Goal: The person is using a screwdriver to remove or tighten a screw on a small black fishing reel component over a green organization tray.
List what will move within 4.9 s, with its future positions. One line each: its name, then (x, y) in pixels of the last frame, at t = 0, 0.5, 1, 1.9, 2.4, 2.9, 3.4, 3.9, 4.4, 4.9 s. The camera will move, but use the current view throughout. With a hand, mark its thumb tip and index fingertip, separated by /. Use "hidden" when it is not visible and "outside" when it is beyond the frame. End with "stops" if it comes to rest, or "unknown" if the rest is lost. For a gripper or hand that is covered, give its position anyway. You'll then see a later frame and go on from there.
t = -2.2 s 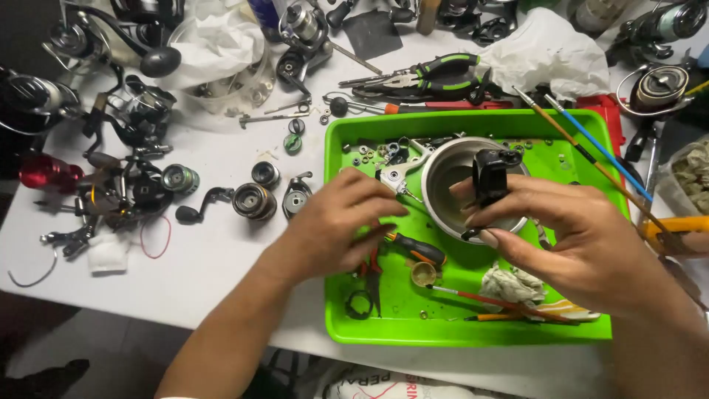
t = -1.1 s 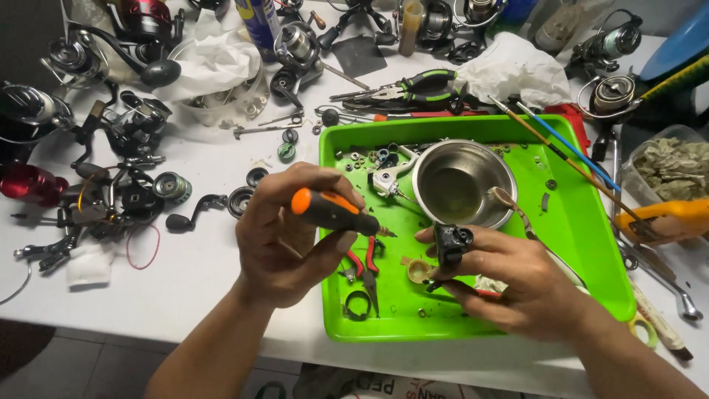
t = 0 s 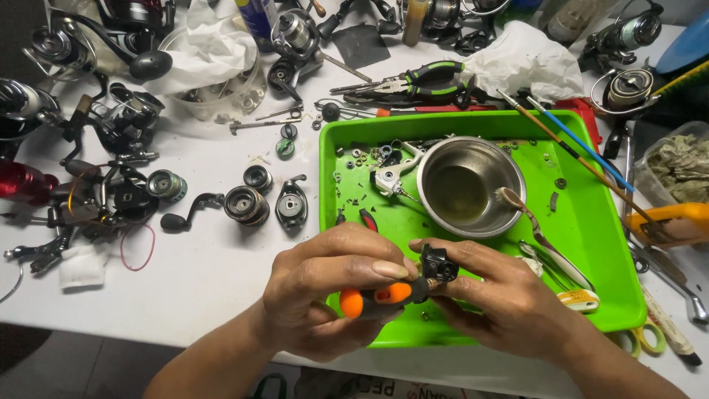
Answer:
orange and black screwdriver: (390, 295) (394, 303) (407, 321) (431, 326) (428, 318) (435, 310) (422, 319) (349, 220) (371, 224) (378, 226)
black fishing reel rotor: (439, 266) (437, 264) (439, 263) (442, 257) (435, 252) (431, 245) (424, 249) (409, 280) (408, 288) (405, 293)
left hand: (395, 304)/(387, 273) (395, 315)/(393, 286) (402, 350)/(410, 311) (424, 342)/(438, 339) (452, 335)/(438, 317) (441, 307)/(442, 315) (449, 335)/(430, 310) (350, 209)/(345, 190) (383, 216)/(376, 198) (392, 217)/(384, 200)
right hand: (435, 299)/(422, 284) (435, 297)/(421, 283) (437, 293)/(428, 283) (434, 304)/(418, 283) (431, 304)/(430, 295) (421, 305)/(410, 268) (420, 297)/(416, 284) (413, 322)/(402, 311) (412, 328)/(403, 321) (407, 333)/(398, 329)

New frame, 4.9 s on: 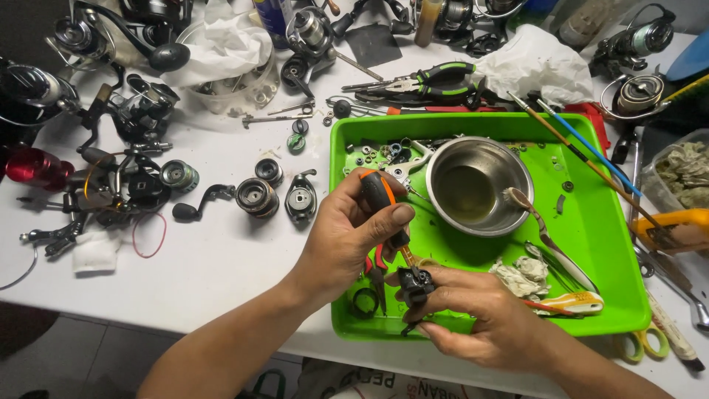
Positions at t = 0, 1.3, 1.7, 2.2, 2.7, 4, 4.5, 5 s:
orange and black screwdriver: (391, 219) (401, 221) (402, 218) (401, 217) (399, 213) (419, 218) stops
small black bail arm lever: (408, 329) (431, 349) (430, 349) (429, 342) (429, 330) (440, 345) (443, 352) (454, 236)
left hand: (406, 210)/(397, 195) (400, 204)/(416, 170) (404, 208)/(422, 177) (395, 201)/(406, 205) (400, 195)/(411, 216) (418, 275)/(425, 186) (415, 271)/(424, 182) (416, 263)/(420, 179)
right hand: (417, 325)/(408, 321) (436, 347)/(422, 343) (437, 348)/(421, 342) (438, 341)/(418, 336) (436, 326)/(419, 324) (445, 343)/(430, 338) (449, 350)/(435, 343) (465, 253)/(455, 237)

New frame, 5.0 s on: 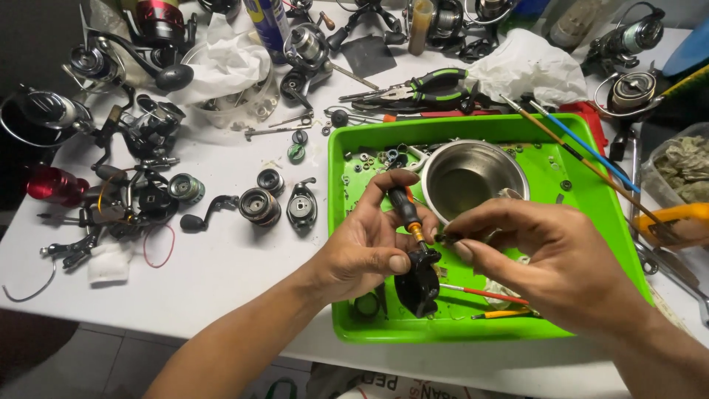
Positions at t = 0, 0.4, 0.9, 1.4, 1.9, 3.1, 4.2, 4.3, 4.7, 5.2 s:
black fishing reel rotor: (418, 284) (416, 280) (420, 274) (426, 272) (426, 272) (426, 276) stops
left hand: (407, 263)/(412, 183) (401, 257)/(409, 182) (406, 250)/(407, 184) (415, 246)/(407, 187) (416, 247)/(407, 188) stops
right hand: (457, 253)/(447, 238) (448, 250)/(439, 240) (454, 238)/(439, 222) (460, 232)/(450, 220) (464, 241)/(453, 222) (470, 254)/(459, 236) (467, 250)/(453, 237) (469, 252)/(454, 238) (467, 255)/(453, 240) (462, 256)/(456, 244)

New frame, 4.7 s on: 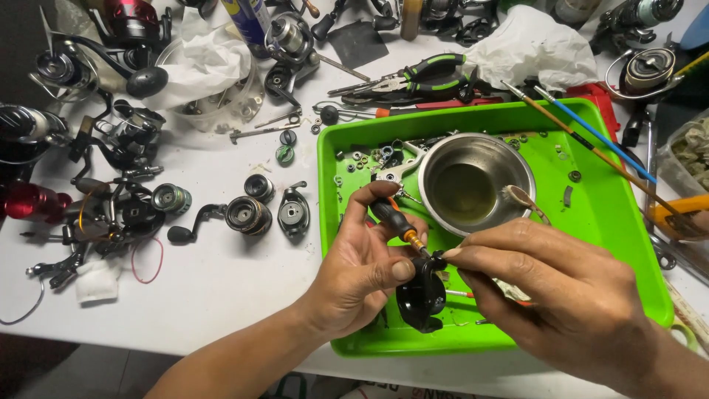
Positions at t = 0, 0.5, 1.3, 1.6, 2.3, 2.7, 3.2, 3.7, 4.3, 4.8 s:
orange and black screwdriver: (401, 226) (400, 227) (400, 239) (398, 244) (392, 259) (390, 266) (390, 266) (394, 253) (386, 253) (382, 250)
black fishing reel rotor: (421, 296) (421, 299) (427, 316) (431, 320) (437, 329) (439, 333) (440, 336) (433, 334) (437, 318) (438, 287)
small black bail arm lever: (439, 260) (440, 262) (445, 278) (447, 284) (450, 298) (450, 303) (453, 310) (454, 303) (460, 274) hidden
left hand: (407, 267)/(392, 193) (409, 271)/(391, 194) (414, 296)/(383, 203) (417, 305)/(380, 214) (421, 326)/(374, 239) (425, 338)/(373, 262) (426, 340)/(373, 260) (419, 324)/(375, 229) (418, 321)/(364, 232) (427, 302)/(363, 246)
right hand: (466, 274)/(450, 259) (461, 275)/(454, 262) (472, 297)/(459, 280) (476, 303)/(456, 285) (475, 317)/(457, 301) (473, 324)/(460, 307) (479, 322)/(463, 309) (474, 309)/(460, 300) (486, 294)/(464, 287) (448, 310)/(455, 277)

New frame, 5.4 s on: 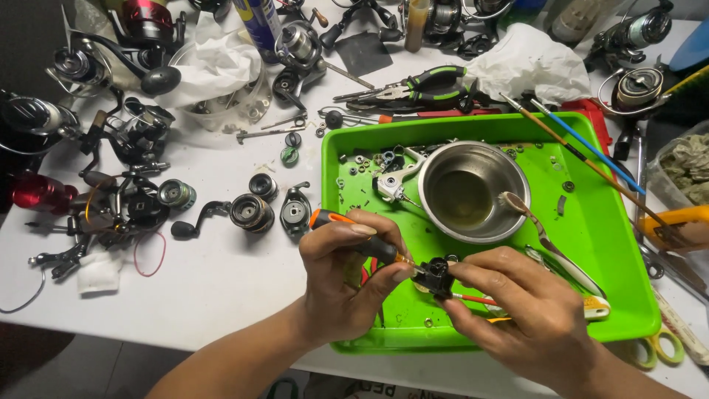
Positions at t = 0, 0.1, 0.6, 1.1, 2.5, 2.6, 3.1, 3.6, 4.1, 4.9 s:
left hand: (402, 266)/(363, 239) (403, 266)/(362, 236) (406, 265)/(340, 206) (411, 268)/(347, 217) (409, 265)/(355, 218) (408, 264)/(354, 217) (405, 269)/(353, 220) (407, 266)/(365, 204) (404, 264)/(359, 202) (405, 269)/(355, 209)

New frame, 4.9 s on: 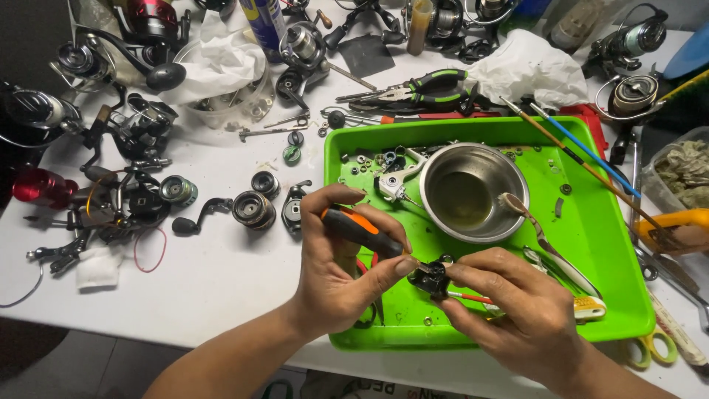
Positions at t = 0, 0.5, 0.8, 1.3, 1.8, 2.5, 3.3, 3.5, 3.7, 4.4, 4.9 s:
orange and black screwdriver: (374, 238) (377, 233) (381, 232) (385, 232) (376, 243) (383, 232) (386, 226) (387, 228) (387, 224) (390, 213) (412, 202)
black fishing reel rotor: (430, 279) (430, 280) (430, 281) (430, 280) (431, 281) (430, 282) (428, 275) (424, 275) (425, 273) (419, 260) (431, 259)
left hand: (409, 263)/(360, 204) (410, 260)/(366, 198) (412, 258)/(375, 198) (413, 259)/(382, 199) (413, 269)/(363, 212) (412, 258)/(377, 200) (404, 249)/(374, 192) (404, 247)/(354, 165) (405, 242)/(368, 173) (404, 220)/(394, 185) (433, 203)/(422, 177)
right hand: (443, 296)/(450, 269) (441, 297)/(449, 269) (443, 300)/(451, 272) (441, 299)/(451, 272) (443, 300)/(450, 272) (443, 302)/(450, 273) (440, 297)/(447, 269) (433, 296)/(442, 272) (429, 297)/(440, 272) (420, 287)/(430, 270) (422, 288)/(433, 275)

